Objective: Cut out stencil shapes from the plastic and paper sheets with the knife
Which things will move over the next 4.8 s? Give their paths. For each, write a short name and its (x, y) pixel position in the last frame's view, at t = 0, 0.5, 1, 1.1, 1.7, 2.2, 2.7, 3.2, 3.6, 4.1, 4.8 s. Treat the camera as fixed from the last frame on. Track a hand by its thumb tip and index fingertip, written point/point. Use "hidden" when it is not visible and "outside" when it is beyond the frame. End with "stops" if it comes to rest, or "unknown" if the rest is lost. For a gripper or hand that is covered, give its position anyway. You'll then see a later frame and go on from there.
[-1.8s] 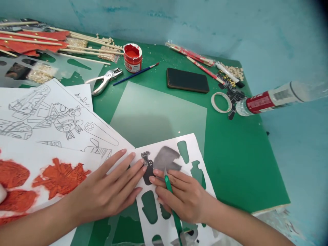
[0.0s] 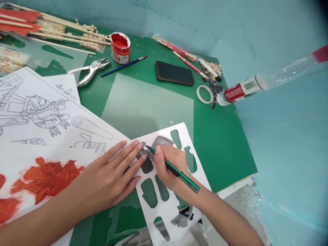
green craft knife: (173, 169) (172, 174) (170, 176) (169, 177) (168, 179) (172, 178) (174, 175) (176, 171) (179, 163) (180, 149) (182, 145)
right hand: (156, 148)/(164, 167) (157, 151)/(159, 169) (154, 150)/(159, 167) (154, 150)/(157, 168) (153, 152)/(155, 169) (154, 153)/(157, 168) (153, 154)/(159, 166) (155, 153)/(163, 165) (154, 152)/(166, 161) (154, 152)/(167, 152) (154, 149)/(166, 151)

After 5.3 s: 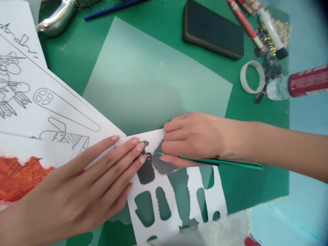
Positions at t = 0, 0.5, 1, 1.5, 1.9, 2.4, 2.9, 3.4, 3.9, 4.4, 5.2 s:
green craft knife: (208, 161) (207, 172) (201, 187) (195, 199) (191, 202) (187, 208) (182, 214) (179, 215) (178, 218) (173, 224) (165, 231)
left hand: (128, 184)/(143, 159) (128, 182)/(143, 158) (127, 181)/(143, 156) (129, 179)/(144, 156) (129, 182)/(144, 158) (130, 181)/(146, 157) (130, 180)/(148, 159) (129, 180)/(147, 161) (131, 181)/(146, 161) (130, 182)/(148, 162) (130, 181)/(149, 162)
right hand: (159, 157)/(178, 159) (160, 157)/(176, 163) (161, 162)/(174, 171) (160, 163)/(172, 179) (162, 166)/(170, 181) (163, 167)/(168, 188) (162, 169)/(165, 191) (162, 170)/(165, 193) (161, 172)/(163, 195) (160, 174)/(160, 197) (160, 178)/(154, 201)

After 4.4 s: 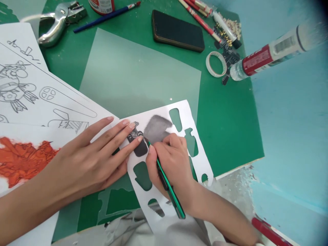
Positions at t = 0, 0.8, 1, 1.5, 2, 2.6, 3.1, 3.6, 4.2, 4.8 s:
green craft knife: (166, 180) (160, 184) (158, 186) (156, 186) (198, 150) (186, 129) (187, 130) (186, 126) stops
left hand: (128, 156)/(141, 137) (128, 156)/(141, 137) (127, 155)/(140, 137) (127, 154)/(140, 137) (130, 154)/(139, 136) (131, 168)/(139, 143) (129, 172)/(138, 148) (130, 171)/(138, 148) (129, 169)/(138, 146) (129, 174)/(138, 149)
right hand: (152, 147)/(154, 165) (151, 149)/(150, 168) (150, 149)/(147, 169) (152, 149)/(146, 168) (165, 139)/(169, 147) (159, 147)/(159, 138) (155, 149)/(163, 140) (152, 144)/(165, 134) stops

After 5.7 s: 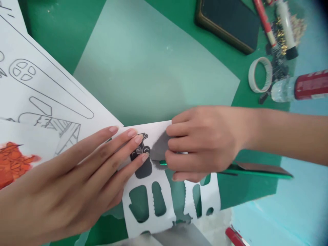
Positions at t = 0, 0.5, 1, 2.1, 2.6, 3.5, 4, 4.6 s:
green craft knife: (223, 169) outside (191, 227) (188, 234) (187, 232) (189, 237) (188, 232) (227, 230)
left hand: (125, 185)/(141, 161) (127, 176)/(146, 156) (128, 177)/(146, 154) (133, 172)/(146, 155) (132, 172)/(145, 156) (142, 171)/(147, 136) (138, 168)/(144, 152) (131, 169)/(144, 151)
right hand: (165, 177)/(181, 163) (181, 178)/(170, 205) (173, 170)/(161, 192) outside/(157, 201) outside/(156, 201) outside/(158, 199) outside/(157, 199) (189, 175)/(186, 199)

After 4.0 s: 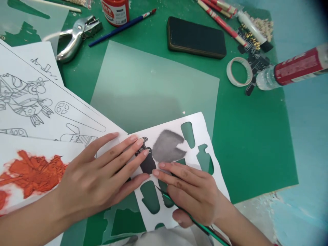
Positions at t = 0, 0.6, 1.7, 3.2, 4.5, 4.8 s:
green craft knife: (192, 217) (217, 204) (200, 173) (188, 194) (178, 205) (178, 206)
left hand: (144, 166)/(146, 153) (139, 169)/(146, 151) (137, 175)/(145, 159) (131, 171)/(146, 159) (137, 171)/(149, 152) (137, 174)/(150, 155)
right hand: (175, 225)/(165, 195) (183, 164)/(184, 186) (162, 150)/(168, 162) (163, 159)/(168, 177) (163, 163)/(163, 185) (164, 164)/(163, 188)

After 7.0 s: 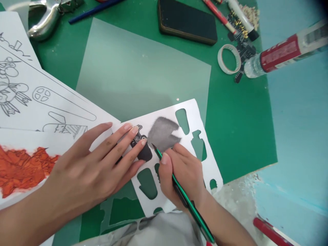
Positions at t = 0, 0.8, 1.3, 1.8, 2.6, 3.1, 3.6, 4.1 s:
green craft knife: (182, 192) (197, 183) (197, 183) (199, 184) (208, 188) (181, 189) stops
left hand: (135, 159)/(144, 141) (138, 158)/(143, 139) (113, 152)/(138, 115) (130, 154)/(142, 135) (134, 163)/(142, 144) (132, 165)/(143, 145) (131, 165)/(142, 146) (130, 165)/(141, 146)
right hand: (165, 155)/(166, 182) (169, 197)/(171, 175) (161, 193)/(164, 175) (159, 192)/(164, 174) (173, 152)/(180, 179) (164, 154)/(163, 175) stops

